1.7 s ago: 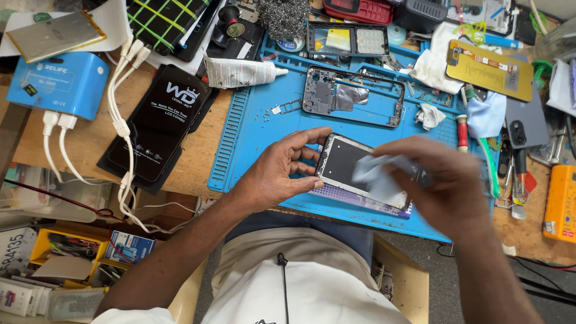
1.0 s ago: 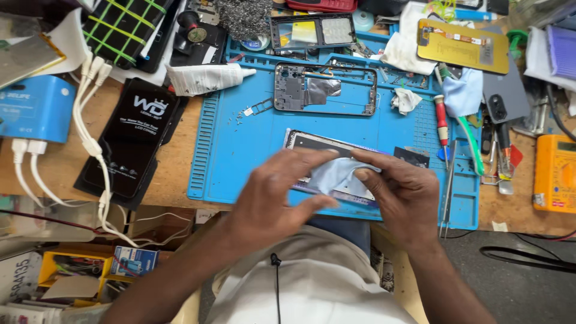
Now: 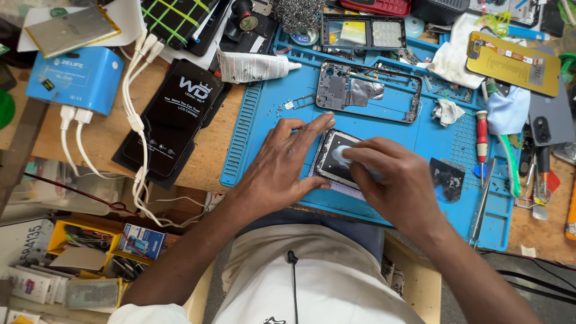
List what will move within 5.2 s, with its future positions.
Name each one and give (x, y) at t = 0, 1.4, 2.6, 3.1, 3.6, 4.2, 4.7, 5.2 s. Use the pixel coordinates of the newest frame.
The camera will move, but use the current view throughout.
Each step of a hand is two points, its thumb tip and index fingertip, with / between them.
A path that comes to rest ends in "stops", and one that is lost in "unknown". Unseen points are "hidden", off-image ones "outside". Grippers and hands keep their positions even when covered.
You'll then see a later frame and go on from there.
silver and black phone frame: (356, 167) (357, 166) (367, 170) stops
light blue cloth: (343, 156) (346, 147) (456, 122) stops
metal tweezers: (482, 203) (482, 203) (482, 203) (482, 203) (482, 203) (482, 203) (483, 192) (492, 230)
left hand: (326, 189)/(326, 115) (330, 189)/(325, 109) (262, 211)/(257, 181) unknown
right hand: (357, 165)/(347, 153) (355, 163)/(339, 152) (529, 236)/(523, 228) (388, 298)/(417, 298) outside (409, 307)/(435, 300) (461, 215)/(477, 200) (479, 246)/(491, 214)

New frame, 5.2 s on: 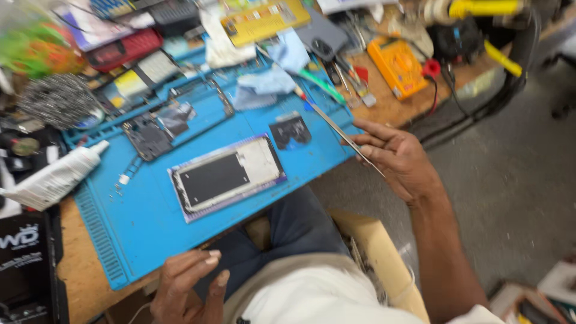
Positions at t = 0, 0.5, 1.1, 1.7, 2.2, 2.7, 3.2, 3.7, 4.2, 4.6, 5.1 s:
silver and black phone frame: (228, 175) (228, 175) (229, 173) (222, 181) (226, 184) (228, 184) (227, 184) (226, 185) (226, 187) (228, 191) (230, 191)
metal tweezers: (347, 140) (343, 192) (360, 185) (328, 187) (322, 199) (316, 202) (312, 201) (303, 192) (298, 180) stops
left hand: (225, 267)/(212, 260) (306, 237)/(302, 221) (235, 207)/(206, 159) (223, 214)/(216, 171) (235, 216)/(222, 174) (235, 220)/(224, 176) (234, 219)/(223, 177) (233, 220)/(224, 178) (234, 223)/(225, 181) (236, 226)/(230, 183) (236, 225)/(231, 184)
right hand: (363, 152)/(355, 123) (325, 210)/(326, 190) (336, 174)/(328, 162) (302, 175)/(302, 158) (293, 179)/(294, 167) (290, 179)/(290, 167) (285, 175)/(285, 165) (279, 169)/(280, 158) (277, 162)/(277, 151) (275, 162)/(276, 152) (276, 160)/(275, 146)

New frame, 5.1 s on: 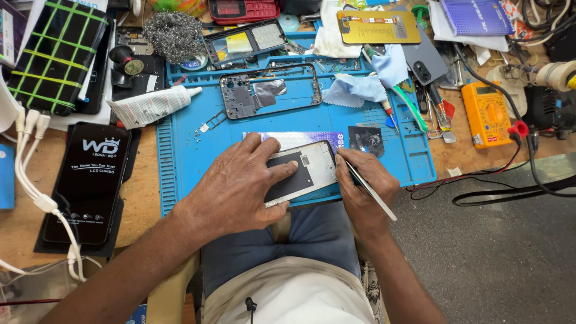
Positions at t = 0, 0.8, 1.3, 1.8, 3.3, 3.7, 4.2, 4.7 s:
metal tweezers: (368, 187) (362, 185) (341, 196) (368, 142) (375, 170) (376, 179) (372, 178) (362, 176)
right hand: (338, 161)/(343, 148) (331, 160)/(335, 149) (317, 166)/(319, 155) (331, 140)/(332, 132) (343, 155)/(344, 143) (344, 157)/(345, 148) (340, 156)/(343, 144) (326, 154)/(328, 142)

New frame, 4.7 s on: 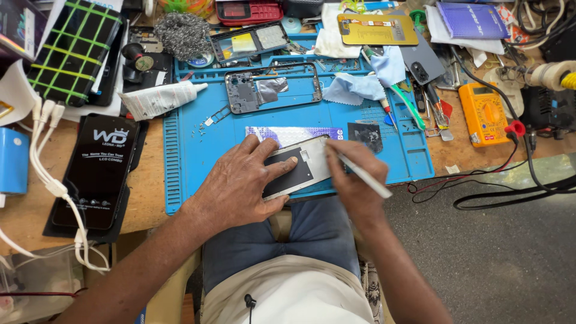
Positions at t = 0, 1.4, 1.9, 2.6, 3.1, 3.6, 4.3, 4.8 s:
metal tweezers: (361, 172) (343, 130) (331, 133) (325, 132) (315, 132) (306, 137) (312, 168) (314, 174)
left hand: (282, 201)/(290, 162) (270, 198)/(256, 148) (272, 200)/(251, 143) (276, 197)/(253, 142) (276, 197)/(254, 141) (277, 197)/(248, 137) (275, 195)/(246, 135) (271, 195)/(245, 132)
right hand: (326, 151)/(328, 138) (312, 132)/(314, 126) (296, 139)/(296, 133) (291, 137)/(293, 130) (287, 136)/(288, 128) (274, 143)/(278, 136) (276, 157)/(275, 146) (273, 161)/(273, 149)

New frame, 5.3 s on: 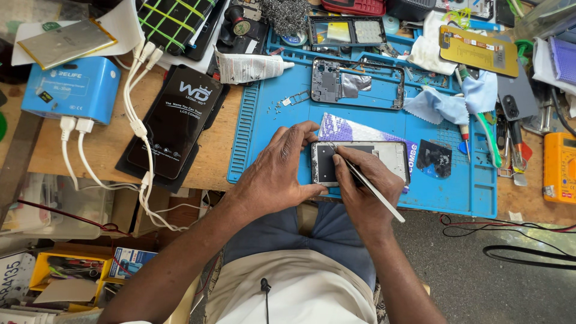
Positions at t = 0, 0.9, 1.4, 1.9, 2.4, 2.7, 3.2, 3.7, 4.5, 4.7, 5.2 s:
metal tweezers: (371, 186) (355, 199) (355, 199) (388, 196) (394, 197) (388, 199) (377, 204) (373, 200) (402, 201) (389, 204) (403, 203)
left hand: (322, 194)/(315, 128) (324, 191)/(314, 130) (321, 191)/(311, 131) (319, 191)/(319, 139) (318, 192)/(317, 139) stops
right hand: (336, 160)/(341, 147) (331, 164)/(333, 151) (333, 167)/(336, 154) (357, 160)/(363, 147) (361, 161)/(367, 148) (364, 161)/(369, 149) (361, 167)/(364, 153) (359, 167)/(362, 153) (377, 165)/(381, 152) (372, 168)/(375, 154) (380, 164)/(383, 151)

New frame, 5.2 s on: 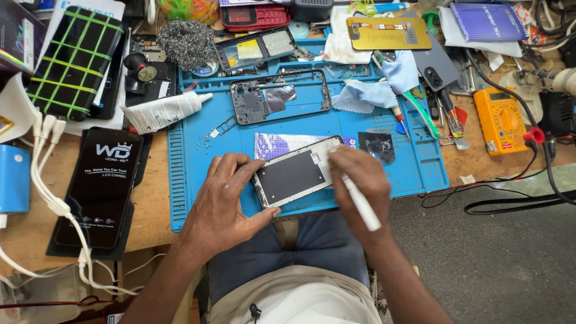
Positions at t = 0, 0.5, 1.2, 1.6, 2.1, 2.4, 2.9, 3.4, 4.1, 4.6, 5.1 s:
metal tweezers: (358, 199) (422, 170) (375, 121) stops
white cloth: (344, 41) (344, 41) (344, 41) (342, 38) (387, 64) (349, 171) (325, 162) (337, 172) (369, 164) (313, 153) (338, 147)
left hand: (275, 213)/(261, 162) (274, 212)/(260, 160) (264, 198)/(254, 146) (269, 197)/(256, 143) (269, 198)/(258, 146) (301, 207)/(308, 177) (296, 202)/(310, 186) (296, 207)/(316, 182) (304, 206)/(320, 186) (300, 203)/(321, 185) (293, 189)/(315, 171)
right hand: (330, 165)/(327, 153) (392, 148)/(393, 143) (406, 79)/(411, 70) (341, 63)/(342, 54) (399, 63)/(392, 56) (354, 163)/(345, 154) (325, 151)/(324, 147) (345, 163)/(346, 157) (383, 161)/(383, 155) (322, 160)/(321, 148) (360, 149)/(354, 147)

